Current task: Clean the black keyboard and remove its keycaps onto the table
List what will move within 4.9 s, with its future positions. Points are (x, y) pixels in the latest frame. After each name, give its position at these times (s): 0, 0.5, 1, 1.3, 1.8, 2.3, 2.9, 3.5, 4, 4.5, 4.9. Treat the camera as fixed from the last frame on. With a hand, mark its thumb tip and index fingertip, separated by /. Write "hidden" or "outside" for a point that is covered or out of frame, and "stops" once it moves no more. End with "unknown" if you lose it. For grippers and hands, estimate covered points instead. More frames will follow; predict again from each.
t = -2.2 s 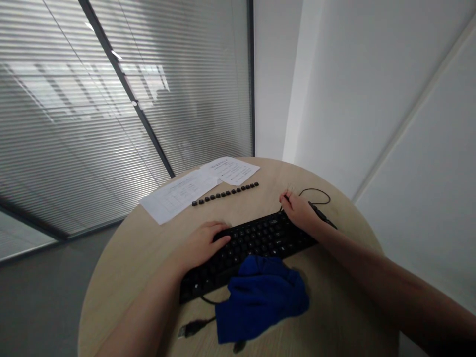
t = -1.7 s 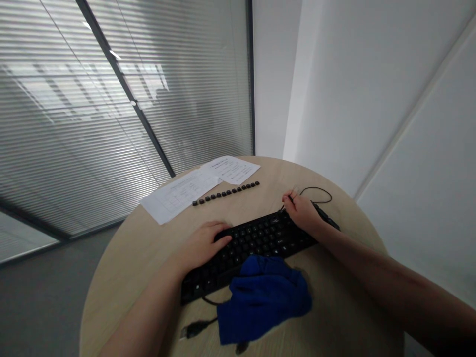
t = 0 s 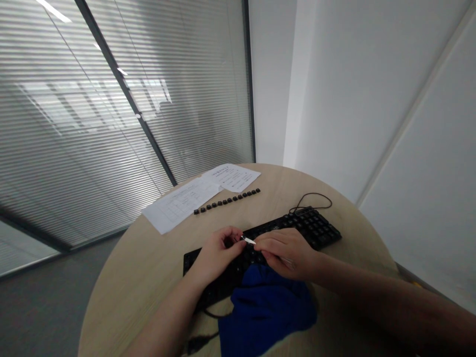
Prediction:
keycap puller: (257, 244) (270, 216) (267, 258) (268, 259) hidden hidden hidden (294, 176) (298, 197) (295, 201) (294, 203)
black keycap: (242, 237) (242, 237) (254, 248) (255, 248) (273, 194) (263, 189) stops
left hand: (247, 242)/(245, 242) (246, 244)/(244, 241) (256, 253)/(257, 249) (256, 253)/(260, 250) (227, 235)/(231, 237) (218, 226)/(217, 236) (220, 229)/(218, 239) (217, 226)/(214, 237) (223, 233)/(220, 239) (227, 236)/(226, 241) (228, 236)/(227, 240)
right hand: (265, 254)/(257, 254) (272, 232)/(262, 228) (260, 253)/(255, 245) (260, 255)/(255, 247) (274, 194)/(273, 193) (265, 189)/(264, 188) (265, 190)/(263, 187) (295, 157)/(285, 176) (296, 188)/(295, 195) (292, 198)/(291, 203) (290, 200)/(289, 205)

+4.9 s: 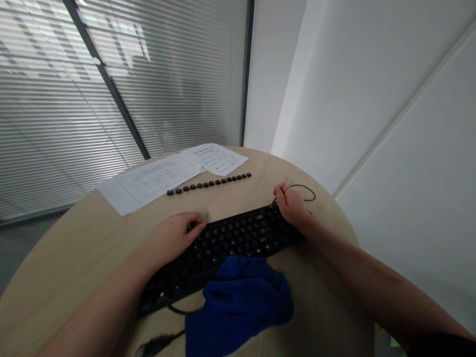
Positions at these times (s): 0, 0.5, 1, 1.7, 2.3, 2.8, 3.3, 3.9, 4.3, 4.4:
keycap puller: (280, 193) (279, 194) (275, 195) (273, 196) (279, 195) (287, 191) (259, 233) (246, 240) (265, 219) (267, 221)
black keycap: hidden hidden hidden hidden hidden (270, 201) (239, 226) (224, 230) stops
left hand: (204, 225)/(202, 229) (204, 224)/(203, 230) (203, 224)/(202, 230) (202, 225)/(201, 231) (203, 225)/(201, 231) (204, 226)/(203, 230) (235, 232)/(233, 231) (231, 234)/(227, 238) (224, 231)/(219, 234) (227, 233)/(221, 235)
right hand: (276, 191)/(275, 195) (274, 192)/(273, 194) (271, 192)/(270, 196) (270, 196)/(268, 198) (276, 192)/(273, 195) (282, 189)/(279, 192) (262, 241)/(255, 244) (248, 247)/(241, 251) (260, 221)/(257, 225) (259, 222)/(257, 227)

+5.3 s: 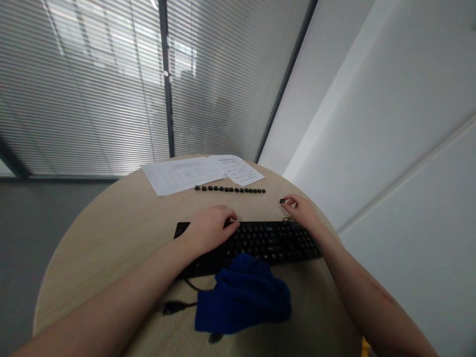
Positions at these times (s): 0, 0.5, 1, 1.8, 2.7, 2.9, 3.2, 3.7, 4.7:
keycap puller: hidden hidden hidden (309, 202) (300, 214) stops
black keycap: (283, 201) (268, 190) stops
left hand: (237, 223)/(235, 224) (226, 216)/(224, 214) (225, 215)/(224, 214) (226, 220)/(224, 220) (229, 222)/(228, 222) stops
right hand: (282, 205)/(281, 200) (270, 193)/(268, 191) (268, 193)/(267, 191) (312, 189)/(300, 197) (302, 205)/(294, 213) (297, 207)/(292, 214) (291, 209)/(289, 213) (291, 208)/(289, 211) (292, 211)/(288, 217)

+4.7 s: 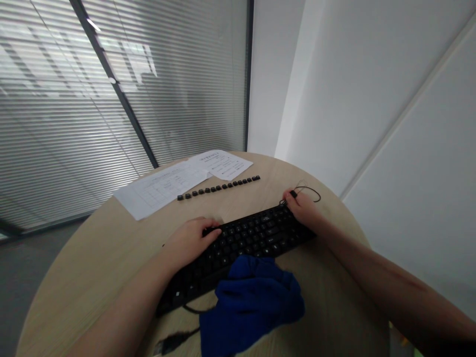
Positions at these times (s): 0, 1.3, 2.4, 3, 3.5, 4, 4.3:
keycap puller: (292, 194) (303, 189) (263, 248) (258, 249) (256, 245) (268, 219) hidden
black keycap: hidden (286, 198) (243, 238) (240, 237) (240, 234) (241, 239) (247, 244)
left hand: (219, 230)/(221, 228) (219, 230)/(221, 229) (245, 239)/(240, 244) (243, 240)/(240, 242) (241, 236)/(238, 242) (244, 237)/(240, 241) (248, 243)/(246, 245)
right hand: (286, 194)/(284, 200) (294, 187)/(290, 195) (266, 255)/(260, 260) (260, 256)/(258, 261) (258, 252)/(258, 257) (263, 226)/(254, 221) (255, 246)/(247, 234)

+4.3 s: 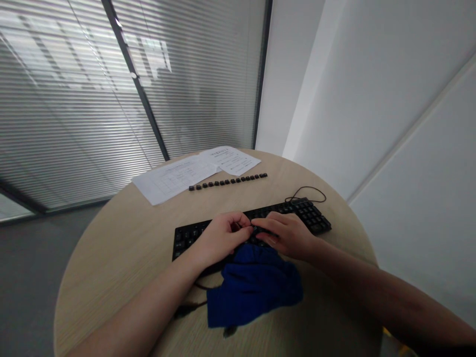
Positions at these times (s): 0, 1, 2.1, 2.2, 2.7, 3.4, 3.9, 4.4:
keycap puller: hidden hidden hidden hidden (269, 145) (181, 223) (184, 219) (184, 227)
black keycap: (254, 230) (271, 174) (267, 178) stops
left hand: (254, 231)/(252, 234) (215, 205)/(217, 210) (203, 202)/(200, 211) (196, 200)/(193, 212) (190, 206)/(179, 215) (188, 207)/(179, 217) (181, 238)/(179, 241) (181, 239)/(181, 240)
right hand: (260, 235)/(253, 224) (275, 176)/(275, 174) (274, 160)/(274, 165) (275, 148)/(274, 156) (257, 117)/(256, 144) (165, 214)/(180, 219) (175, 210)/(185, 221) (176, 217)/(184, 227)

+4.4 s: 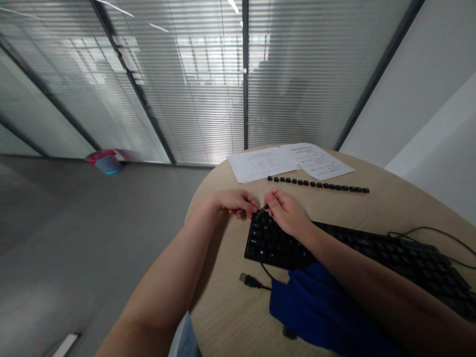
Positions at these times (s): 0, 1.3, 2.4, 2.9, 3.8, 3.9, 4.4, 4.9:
keycap puller: (267, 206) (259, 211) (276, 197) (276, 192) (266, 200) (267, 197) (271, 193) (274, 190)
black keycap: hidden hidden (257, 207) (262, 192) (260, 192) stops
left hand: (258, 214)/(255, 215) (253, 217)/(254, 216) (254, 218)/(255, 214) (262, 194)/(257, 198) (260, 196)/(256, 197) (262, 194)/(256, 196) (260, 193)/(255, 194) (260, 191)/(255, 192)
right hand: (265, 195)/(265, 206) (252, 216)/(256, 221) (270, 195)/(268, 198) (268, 192)/(267, 193) (260, 200)/(260, 202) (261, 198)/(261, 200) (265, 193)/(262, 195) (268, 191)/(264, 190)

